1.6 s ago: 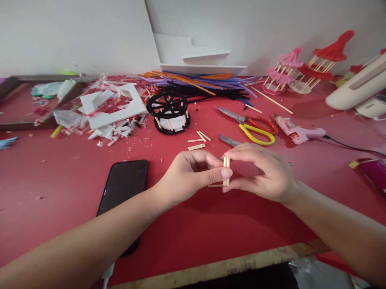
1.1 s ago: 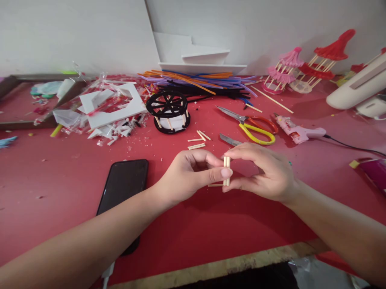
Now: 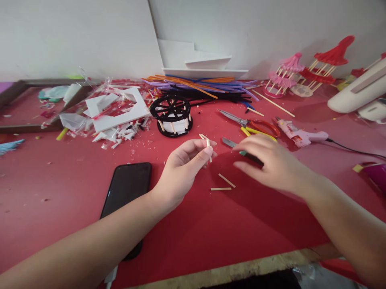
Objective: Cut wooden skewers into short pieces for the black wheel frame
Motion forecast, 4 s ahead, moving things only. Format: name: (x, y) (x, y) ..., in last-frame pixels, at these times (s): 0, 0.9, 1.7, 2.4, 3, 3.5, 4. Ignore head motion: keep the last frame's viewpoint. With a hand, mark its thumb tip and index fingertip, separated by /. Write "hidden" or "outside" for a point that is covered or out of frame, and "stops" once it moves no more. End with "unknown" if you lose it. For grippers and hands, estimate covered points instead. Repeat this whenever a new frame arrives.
green-handled utility knife: (241, 151) (247, 144) (239, 171) (238, 175) (253, 147) (237, 171) (236, 172)
short wooden skewer piece: (209, 151) (224, 166) (226, 167) (225, 171) (221, 161) (225, 165) (226, 165)
left hand: (213, 149)/(212, 149) (223, 170)/(226, 172) (212, 174)/(227, 173) (208, 173)/(226, 177) (217, 164)/(223, 169) (209, 170)/(226, 171) (210, 170)/(227, 171)
right hand: (239, 168)/(234, 154) (249, 153)/(246, 140) (237, 180)/(234, 169) (235, 185)/(239, 177) (252, 152)/(248, 146) (231, 180)/(236, 177) (232, 181)/(236, 179)

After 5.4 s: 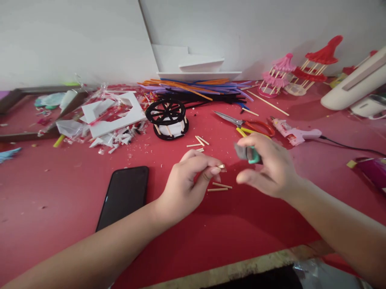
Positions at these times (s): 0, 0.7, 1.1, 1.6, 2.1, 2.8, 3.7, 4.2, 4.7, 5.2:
green-handled utility knife: (250, 154) (257, 178) (253, 190) (233, 172) (231, 172) (233, 178) (232, 174) stops
left hand: (216, 169)/(220, 179) (223, 174)/(226, 178) (223, 168)/(221, 166) (216, 167)/(221, 166) (213, 171)/(224, 172) (208, 172)/(221, 179) (210, 168)/(220, 173) (206, 169)/(219, 173) stops
right hand: (238, 162)/(241, 154) (233, 172)/(230, 172) (231, 176)/(230, 179) (230, 179)/(230, 176) (228, 181)/(229, 176) (228, 186)/(234, 184) (228, 182)/(231, 181) (227, 183)/(231, 182) stops

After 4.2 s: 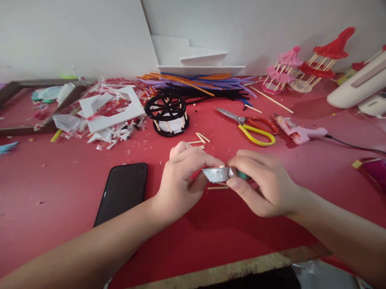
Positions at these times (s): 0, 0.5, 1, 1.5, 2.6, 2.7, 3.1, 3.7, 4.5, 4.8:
green-handled utility knife: (232, 173) (232, 173) (231, 174) (231, 178) (231, 177) (232, 177) (232, 177) (232, 178) (253, 159) (232, 177)
left hand: (207, 168)/(220, 171) (208, 169)/(221, 172) (205, 170)/(220, 172) (211, 173)/(221, 177) (209, 170)/(222, 174) (209, 170)/(221, 174) (208, 170)/(221, 175) (213, 171)/(222, 176) (217, 167)/(221, 174) (209, 169)/(221, 178)
right hand: (228, 182)/(233, 180) (227, 182)/(233, 180) (226, 183)/(235, 182) (226, 187)/(240, 188) (227, 184)/(239, 185) (226, 184)/(239, 185) (227, 186)/(240, 187) (228, 186)/(239, 187) (248, 163)/(251, 168) (229, 184)/(239, 184)

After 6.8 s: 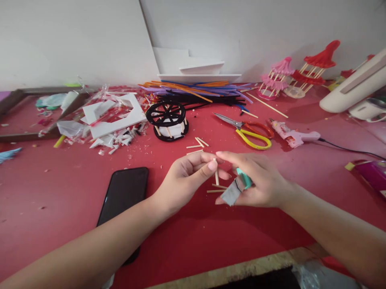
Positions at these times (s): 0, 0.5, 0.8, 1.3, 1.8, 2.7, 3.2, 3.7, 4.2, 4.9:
green-handled utility knife: (240, 183) (245, 181) (251, 166) (243, 173) (248, 175) (254, 195) (258, 201) (257, 200) (239, 182) (241, 166)
short wooden skewer piece: (216, 172) (222, 174) (232, 161) (229, 167) (225, 164) (229, 180) (230, 185) (228, 185) (227, 173) (225, 182)
short wooden skewer piece: (198, 151) (198, 151) (198, 151) (199, 152) (217, 160) (224, 181) (225, 186) (223, 186) (200, 153) (211, 159)
left hand: (220, 164)/(222, 166) (229, 175)/(225, 174) (202, 159)/(206, 154) (194, 160)/(198, 154) (209, 161)/(215, 163) (229, 183)/(227, 182) (230, 187)/(228, 186) (232, 189)/(226, 187) (206, 151)/(203, 155) (216, 164)/(214, 160)
right hand: (221, 199)/(220, 156) (224, 191)/(221, 168) (236, 174)/(232, 153) (237, 179)/(227, 162) (228, 176)/(226, 154) (229, 189)/(226, 168) (230, 194)/(227, 173) (228, 194)/(225, 172) (241, 182)/(222, 169) (236, 181)/(231, 168)

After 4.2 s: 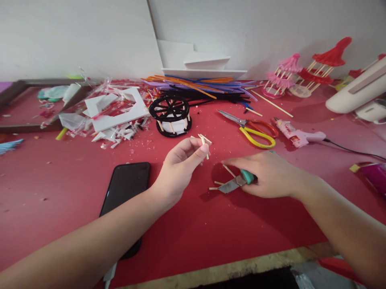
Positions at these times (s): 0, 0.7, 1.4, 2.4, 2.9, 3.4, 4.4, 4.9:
green-handled utility knife: (241, 180) (245, 164) (234, 171) (236, 171) (240, 166) (235, 172) stops
short wooden skewer piece: (229, 171) (228, 179) (228, 179) (228, 179) (228, 179) hidden hidden hidden
short wooden skewer piece: (205, 149) (216, 155) (224, 165) (224, 166) (222, 170) (226, 166) stops
left hand: (210, 147)/(206, 151) (219, 160)/(217, 157) (219, 171)/(226, 168) (210, 166)/(221, 172) (220, 167)/(222, 171) (212, 168)/(227, 170) (210, 171)/(230, 172) (207, 171)/(229, 174)
right hand: (243, 180)/(224, 167) (239, 179)/(234, 166) (231, 178)/(236, 177) (230, 179)/(238, 180) (238, 170)/(243, 173) (230, 180)/(240, 181) stops

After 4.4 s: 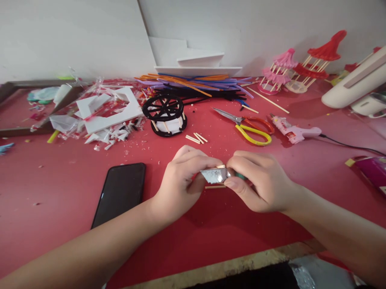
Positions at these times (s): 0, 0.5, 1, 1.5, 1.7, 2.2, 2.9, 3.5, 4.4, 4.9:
green-handled utility knife: (230, 173) (230, 174) (230, 174) (230, 176) (230, 180) (231, 172) (253, 178) (237, 194) (229, 173) (229, 174)
short wooden skewer piece: (220, 167) (220, 167) (221, 168) (221, 169) (221, 173) (222, 172) (223, 171) (213, 163) (218, 165) (219, 167)
left hand: (204, 170)/(225, 171) (202, 171)/(224, 173) (207, 171)/(224, 174) (208, 171)/(222, 175) (212, 173)/(222, 179) (201, 166)/(216, 173) (216, 172)/(224, 178) (219, 163)/(214, 163) (210, 168)/(220, 168) (210, 169)/(221, 170)
right hand: (225, 182)/(236, 182) (225, 182)/(237, 182) (225, 183)/(236, 183) (224, 184)/(238, 184) (225, 188)/(242, 188) (223, 180)/(236, 180) (229, 176)/(225, 171) (223, 185)/(224, 181) (227, 180)/(234, 181) (226, 181)/(233, 182)

